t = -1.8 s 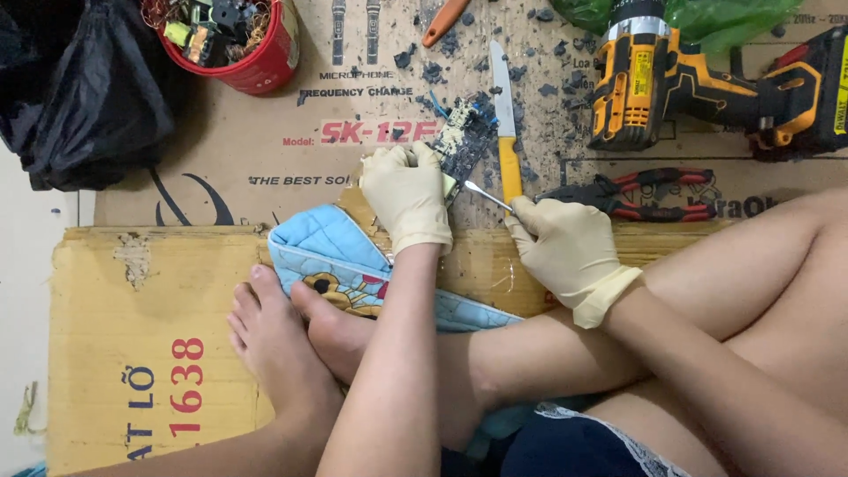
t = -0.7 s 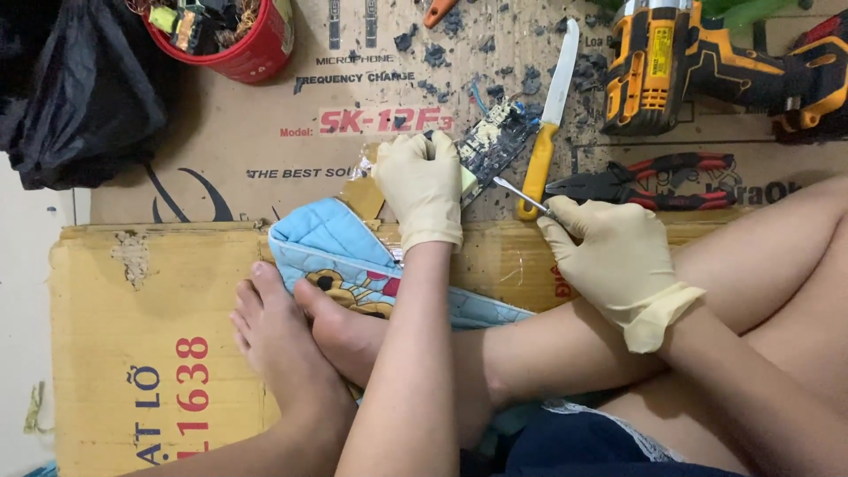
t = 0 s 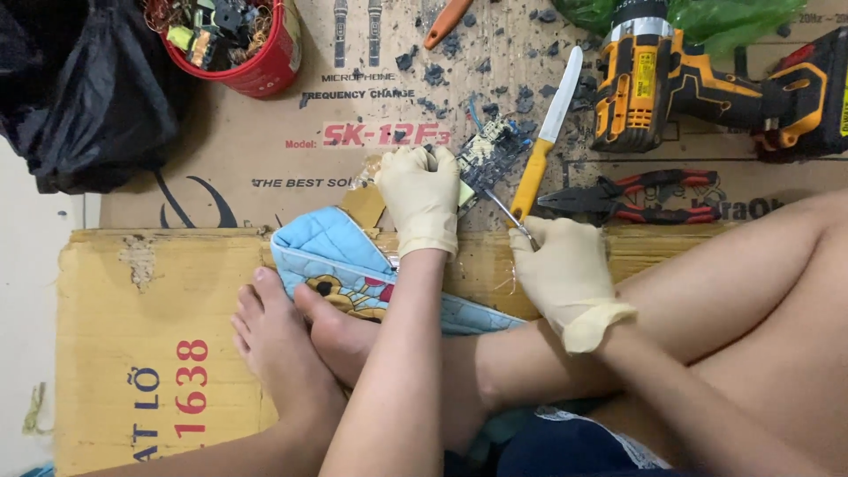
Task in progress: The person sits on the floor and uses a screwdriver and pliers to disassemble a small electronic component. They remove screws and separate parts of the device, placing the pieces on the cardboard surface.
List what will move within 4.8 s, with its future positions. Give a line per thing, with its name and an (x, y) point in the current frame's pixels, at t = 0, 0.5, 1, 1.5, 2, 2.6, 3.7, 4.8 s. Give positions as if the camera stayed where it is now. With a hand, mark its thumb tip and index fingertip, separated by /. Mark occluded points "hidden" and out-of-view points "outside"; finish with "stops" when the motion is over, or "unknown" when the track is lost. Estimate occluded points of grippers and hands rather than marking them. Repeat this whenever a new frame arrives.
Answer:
flathead screwdriver: (519, 225) (522, 210) (584, 199) (564, 181) (541, 185) (541, 174) (519, 170) (513, 137)
right hand: (513, 233)/(514, 242) (522, 229)/(531, 220) (574, 215)/(575, 193) (566, 192)/(558, 173) (540, 196)/(549, 182) (540, 190)/(535, 175) (521, 189)/(532, 180) (510, 158)/(526, 156)

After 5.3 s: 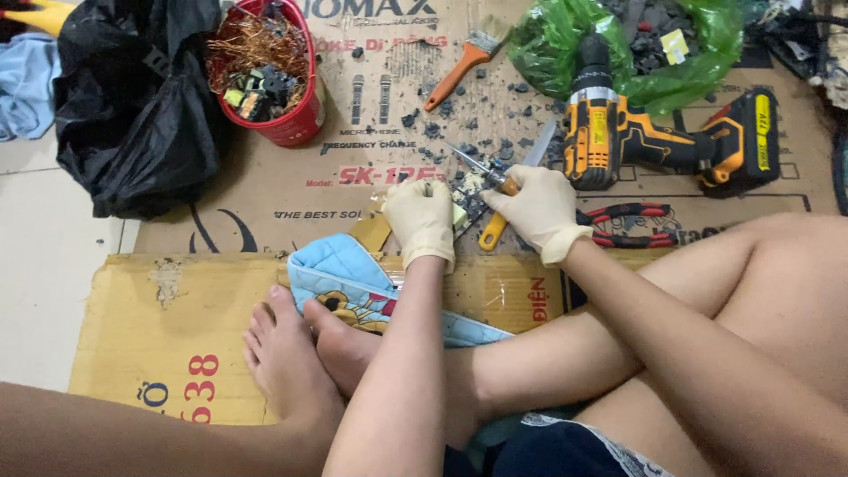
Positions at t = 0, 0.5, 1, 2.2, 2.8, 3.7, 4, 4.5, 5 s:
flathead screwdriver: (494, 175) (490, 174) (501, 170) (480, 182) (481, 179) (489, 175) (478, 183) (482, 173) (482, 177)

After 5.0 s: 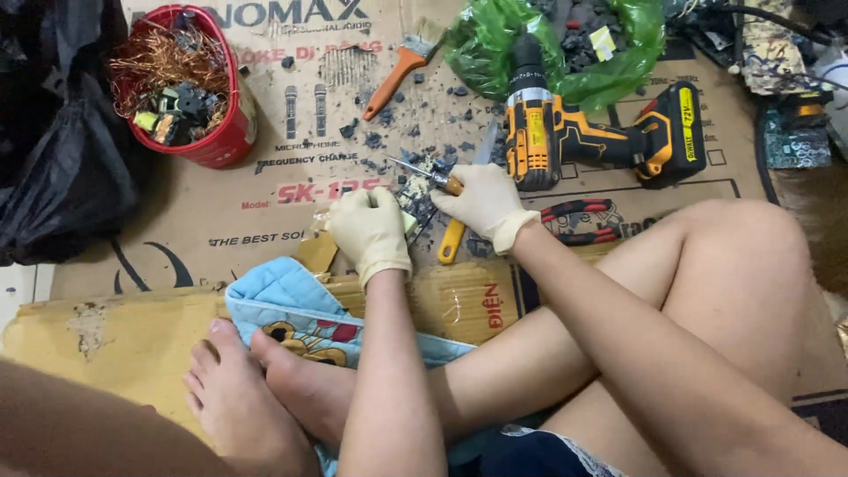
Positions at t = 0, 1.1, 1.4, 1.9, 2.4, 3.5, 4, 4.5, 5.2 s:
flathead screwdriver: (437, 179) (440, 180) (436, 179) (433, 183) (460, 141) (530, 120) (475, 199) (465, 207) (462, 240)
small black circuit board: (416, 205) (421, 202) (419, 201) (421, 200) (426, 192) (422, 190) (419, 188) (422, 192) (427, 192)
right hand: (439, 199)/(459, 196) (449, 197)/(441, 176) (446, 196)/(441, 175) (448, 192)/(434, 178) (461, 154)/(458, 137) (495, 152)/(505, 156) (457, 223)/(459, 214) (455, 222)/(452, 217) (453, 254)/(455, 232)

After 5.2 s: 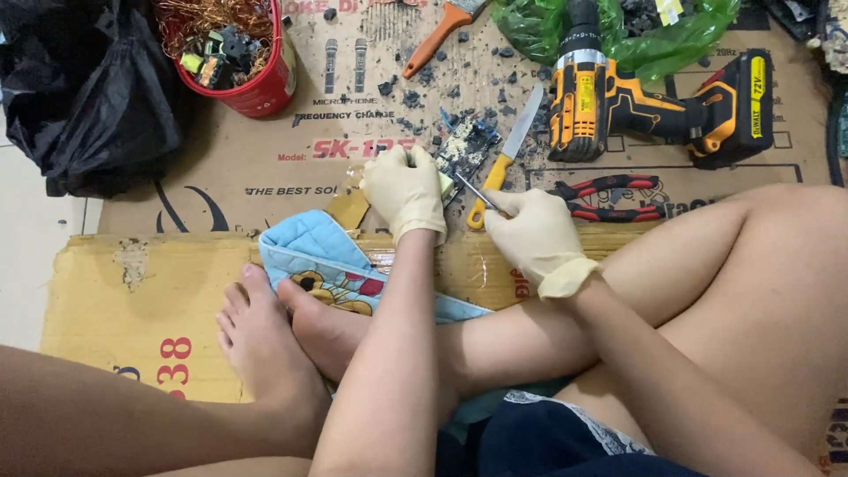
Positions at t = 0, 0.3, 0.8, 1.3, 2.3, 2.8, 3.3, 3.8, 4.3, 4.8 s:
flathead screwdriver: (490, 204) (484, 195) (482, 187) (479, 183) stops
right hand: (481, 218)/(484, 196) (484, 209)/(479, 186) (479, 197)/(478, 191) (479, 199)/(478, 195) (477, 191)/(472, 175) (474, 189)/(471, 171) (479, 193)/(473, 173) (477, 190)/(474, 173) (475, 186)/(475, 170) (470, 189)/(476, 174)

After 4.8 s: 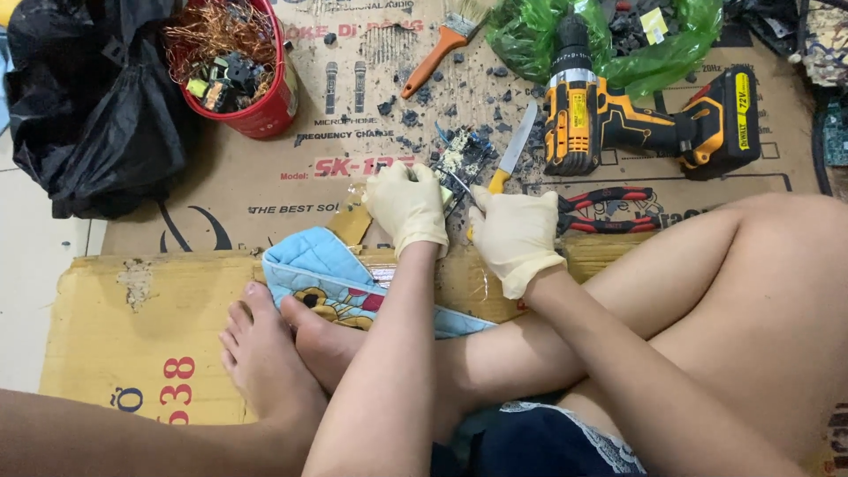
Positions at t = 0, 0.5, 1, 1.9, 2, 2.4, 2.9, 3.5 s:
flathead screwdriver: (477, 197) (476, 196) (479, 197) (479, 188) (474, 178) (476, 170) (498, 190) (504, 174)
right hand: (468, 207)/(473, 192) (470, 206)/(471, 189) (476, 204)/(475, 192) (473, 195)/(473, 198) (470, 186)/(472, 189) (471, 176)/(477, 182) (493, 198)/(497, 198) (493, 183)/(498, 189)

